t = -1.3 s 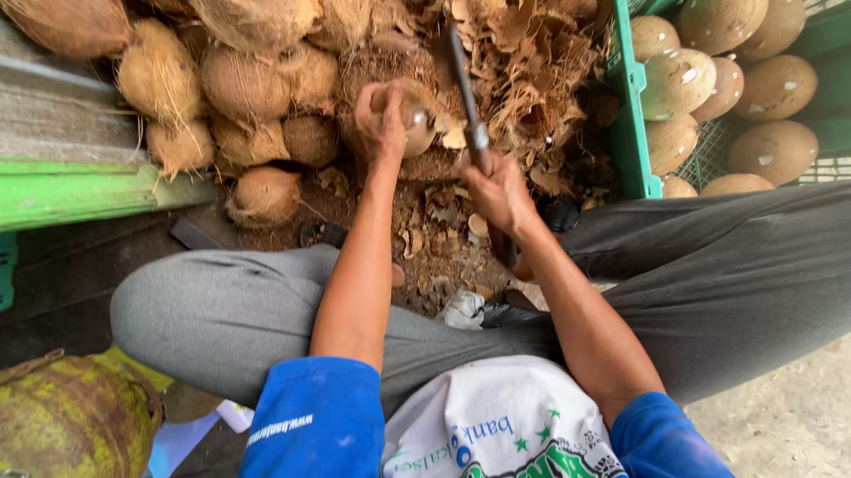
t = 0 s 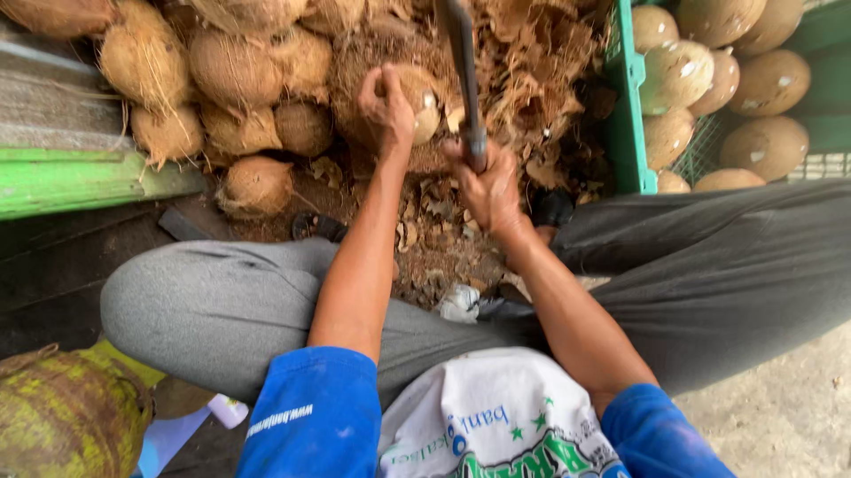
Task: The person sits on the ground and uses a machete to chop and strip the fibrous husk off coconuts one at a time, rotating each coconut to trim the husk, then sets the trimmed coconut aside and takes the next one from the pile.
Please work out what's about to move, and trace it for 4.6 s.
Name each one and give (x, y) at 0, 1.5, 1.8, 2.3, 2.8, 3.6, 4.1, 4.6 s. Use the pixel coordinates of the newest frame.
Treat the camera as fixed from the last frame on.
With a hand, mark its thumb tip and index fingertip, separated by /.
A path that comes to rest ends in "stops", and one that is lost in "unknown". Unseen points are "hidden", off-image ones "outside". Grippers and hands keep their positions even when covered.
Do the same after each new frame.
smooth light-brown coconut: (404, 105) (382, 114) (387, 113) (388, 113) (389, 122) (389, 110) stops
machete with wooden handle: (473, 126) (476, 114) (452, 126) (463, 124) (455, 149) (482, 113) (488, 104) (448, 138)
left hand: (386, 72)/(392, 96) (374, 67)/(376, 93) (376, 67)/(379, 92) (378, 72)/(377, 98) (379, 77)/(380, 98) (390, 84)/(370, 71) (374, 66)/(381, 82) (379, 63)/(388, 82)
right hand: (455, 157)/(451, 166) (450, 148)/(462, 168) (441, 162)/(448, 176) (444, 162)/(455, 177) (441, 169)/(453, 186) (463, 142)/(470, 146) (460, 141)/(472, 164) (446, 157)/(444, 171)

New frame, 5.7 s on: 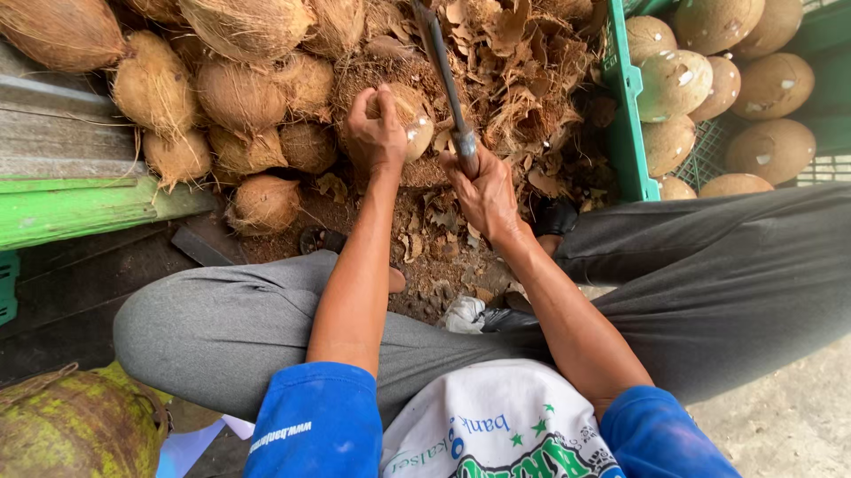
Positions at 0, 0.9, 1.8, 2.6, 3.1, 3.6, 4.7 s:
machete with wooden handle: (463, 133) (467, 144) (451, 148) (483, 134) (457, 155) (455, 142) (445, 154)
left hand: (385, 92)/(385, 106) (384, 78)/(381, 89) (382, 85)/(387, 104) (388, 94)/(384, 85) (388, 84)/(390, 96) (382, 86)/(389, 92) (384, 107)/(363, 100)
right hand: (450, 163)/(460, 181) (454, 171)/(458, 180) (443, 173)/(449, 191) (464, 160)/(475, 180) (447, 172)/(452, 193) (443, 167)/(457, 186) (433, 184)/(446, 198)

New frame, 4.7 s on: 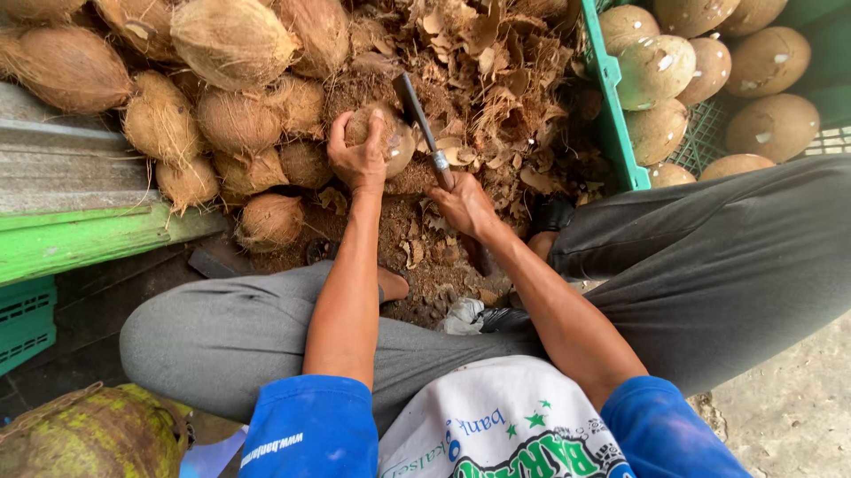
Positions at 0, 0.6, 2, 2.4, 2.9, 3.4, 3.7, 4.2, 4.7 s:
smooth light-brown coconut: (379, 141) (379, 144) (383, 141) (381, 138) (379, 141) (385, 133) (391, 132) stops
machete with wooden handle: (439, 159) (442, 161) (461, 131) (459, 127) (461, 153) (459, 135) (470, 126) (476, 131) (446, 149)
left hand: (376, 119)/(357, 114) (370, 119)/(353, 113) (374, 121)/(358, 117) (372, 117)/(357, 115) (383, 119)/(347, 116) (362, 90)/(368, 119) (368, 91)/(376, 116) (367, 95)/(375, 118) (372, 99)/(381, 120)
right hand: (429, 190)/(442, 202) (434, 188)/(450, 197) (444, 169)/(454, 184) (448, 164)/(461, 181) (457, 185)/(464, 174) (448, 167)/(468, 175) (455, 167)/(471, 180) (452, 167)/(455, 173) (447, 176)/(448, 187)

